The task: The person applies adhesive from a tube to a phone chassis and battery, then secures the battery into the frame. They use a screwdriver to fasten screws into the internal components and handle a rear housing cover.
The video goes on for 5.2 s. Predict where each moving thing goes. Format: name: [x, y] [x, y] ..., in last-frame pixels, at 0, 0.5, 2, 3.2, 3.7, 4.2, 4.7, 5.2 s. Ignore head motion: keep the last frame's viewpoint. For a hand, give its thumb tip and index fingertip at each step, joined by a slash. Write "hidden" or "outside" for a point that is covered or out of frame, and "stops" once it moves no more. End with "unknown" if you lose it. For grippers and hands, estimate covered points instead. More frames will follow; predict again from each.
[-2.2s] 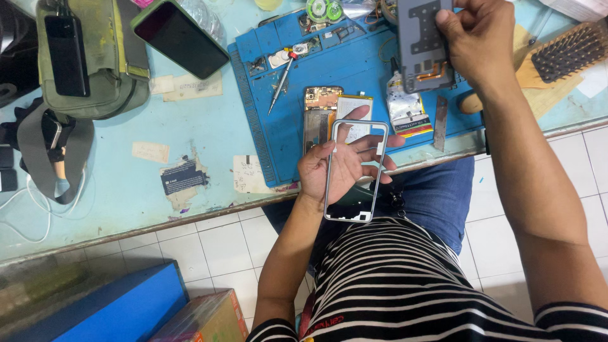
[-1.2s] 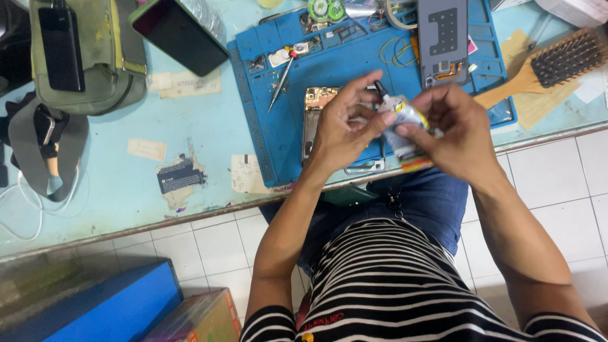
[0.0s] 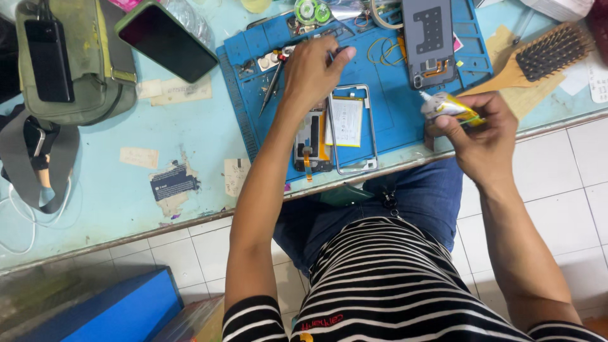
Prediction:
silver phone frame: [352, 129] [352, 135] [366, 139] stops
yellow glue tube: [452, 110] [398, 164] [387, 85] [394, 94] [401, 103] [411, 117] [422, 134] [435, 153]
left hand: [353, 49]/[334, 60] [354, 98]/[344, 84] [345, 108]/[343, 98] stops
right hand: [439, 119]/[456, 106] [399, 165]/[396, 159] [376, 93]/[387, 84] [383, 102]/[399, 97] [391, 111]/[404, 105] [401, 124]/[411, 117] [413, 138]/[419, 130] [427, 157]/[431, 147]

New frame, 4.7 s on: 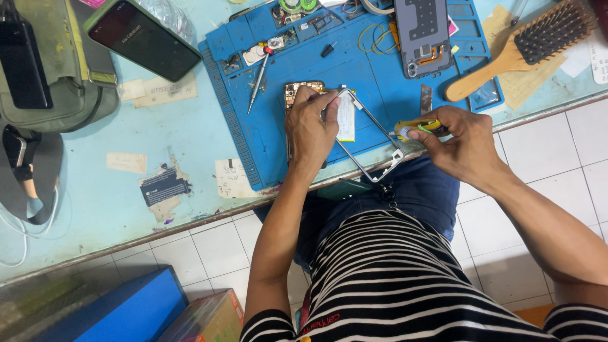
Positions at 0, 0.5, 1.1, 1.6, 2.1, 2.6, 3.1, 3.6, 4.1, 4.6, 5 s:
silver phone frame: [363, 136] [364, 137] [357, 123] stops
yellow glue tube: [421, 128] [435, 147] [475, 135] [482, 131] [486, 129] [486, 130] [484, 128] [477, 130] [474, 134] [448, 136] [452, 133]
left hand: [339, 100]/[336, 91] [340, 101]/[336, 92] [337, 92]/[326, 82] [187, 77]/[129, 79] [186, 64]/[159, 64] [199, 71]/[164, 63] [195, 70]/[165, 65] [192, 62]/[170, 64] [281, 124]/[243, 100] [350, 164]/[383, 100] [334, 149]/[373, 112]
right hand: [411, 132]/[418, 123] [427, 151]/[431, 140] [467, 137]/[467, 131] [474, 133]/[473, 130] [478, 130]/[478, 127] [478, 129]/[478, 127] [477, 127]/[475, 125] [469, 128]/[467, 125] [462, 135]/[464, 134] [433, 137]/[443, 132] [438, 133]/[448, 129]

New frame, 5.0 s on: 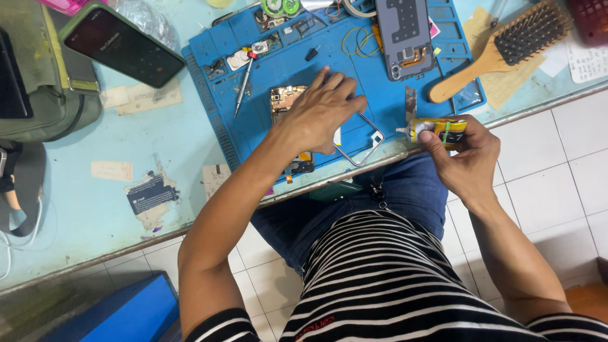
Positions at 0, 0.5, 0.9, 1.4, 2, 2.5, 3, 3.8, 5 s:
silver phone frame: [346, 123] [345, 122] [337, 125] [338, 128] [337, 129] [338, 130] [347, 108] [339, 128] [339, 128]
yellow glue tube: [437, 131] [435, 130] [416, 124] [416, 126] [412, 140] [406, 158] [420, 150] [458, 140] [421, 160]
left hand: [322, 150]/[360, 112] [330, 151]/[361, 109] [337, 160]/[352, 115] [338, 159]/[351, 117] [339, 159]/[347, 118] [338, 159]/[347, 119] [371, 120]/[326, 77] [146, 22]/[80, 48] [175, 63]/[108, 75]
right hand: [423, 131]/[433, 127] [422, 130]/[432, 127] [403, 125]/[415, 119] [401, 125]/[416, 122] [400, 138]/[413, 137] [397, 157]/[405, 150] [426, 145]/[415, 136] [466, 134]/[453, 133] [428, 156]/[416, 152]

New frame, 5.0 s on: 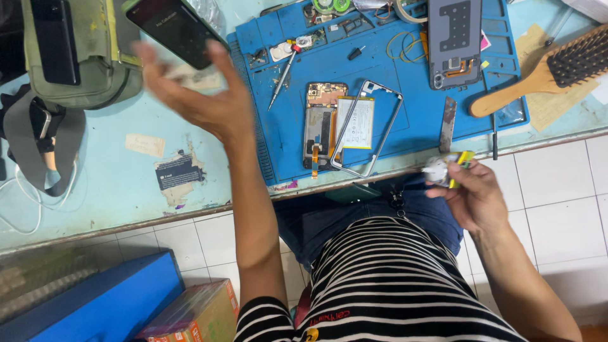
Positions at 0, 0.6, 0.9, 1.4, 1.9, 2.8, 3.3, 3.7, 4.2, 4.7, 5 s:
silver phone frame: [367, 128] [364, 127] [370, 120] [368, 109] [369, 111] [370, 110] [370, 112] [367, 111] [366, 111] [364, 111] [364, 103]
yellow glue tube: [447, 169] [391, 189] [409, 181] [427, 161] [474, 98] [418, 72] [420, 84] [424, 104] [428, 132] [430, 154] [442, 156]
left hand: [218, 46]/[155, 51] [376, 77]/[371, 78] [354, 65]/[361, 72] [337, 63]/[369, 44] [341, 56]/[391, 59] [329, 51]/[388, 56] [330, 51]/[387, 59] [329, 52]/[385, 58] [327, 52]/[385, 60] [323, 53]/[381, 60] [311, 56]/[370, 49]
right hand: [455, 166]/[442, 161] [398, 183]/[370, 176] [416, 175]/[394, 169] [434, 155]/[412, 151] [456, 105]/[467, 100] [407, 72]/[425, 71] [408, 83]/[428, 85] [413, 104]/[431, 103] [419, 131]/[433, 128] [422, 153]/[434, 150] [429, 157]/[435, 150]

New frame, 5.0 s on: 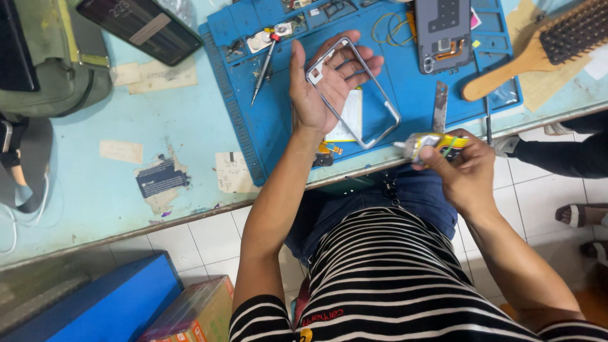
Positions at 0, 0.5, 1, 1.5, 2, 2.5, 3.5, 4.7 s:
silver phone frame: [352, 93] [345, 81] [347, 82] [347, 84] [349, 83] [349, 82] [394, 92] [388, 99]
yellow glue tube: [435, 146] [431, 115] [428, 109] [427, 111] [423, 120] [408, 143] [531, 130] [315, 135]
left hand: [291, 46]/[355, 35] [293, 59]/[330, 30] [297, 59]/[332, 29] [297, 61]/[333, 31] [298, 59]/[333, 30] [298, 59]/[334, 30] [374, 29]/[400, 19] [335, 141]/[308, 115]
right hand: [422, 148]/[427, 141] [420, 116]/[435, 108] [416, 106]/[431, 99] [417, 108]/[434, 101] [411, 116]/[425, 111] [397, 138]/[410, 132] [547, 131]/[535, 120] [344, 24]/[333, 20]

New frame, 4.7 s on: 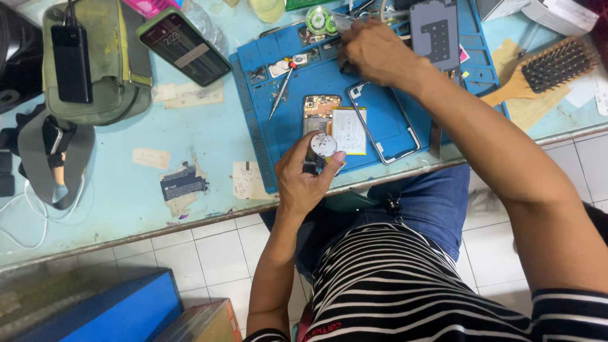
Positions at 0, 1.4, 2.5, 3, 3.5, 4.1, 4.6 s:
silver phone frame: [384, 121] [384, 121] [384, 121] [384, 121] [386, 125] [379, 165] [380, 177]
yellow glue tube: [326, 149] [360, 160] [364, 209] [352, 206] [254, 140] [247, 145] [247, 145]
black glue cap: [349, 67] [384, 137] [380, 203] [370, 200] [264, 124] [271, 125] [271, 125]
left hand: [343, 155]/[321, 132] [376, 165]/[354, 139] [362, 223]/[363, 188] [359, 215]/[352, 183] [275, 143]/[244, 116] [333, 105]/[403, 134] [356, 148]/[401, 152]
right hand: [351, 63]/[343, 60] [385, 140]/[386, 129] [387, 206]/[394, 208] [373, 213]/[382, 192] [390, 165]/[427, 105] [443, 154]/[377, 135] [431, 172]/[379, 135]

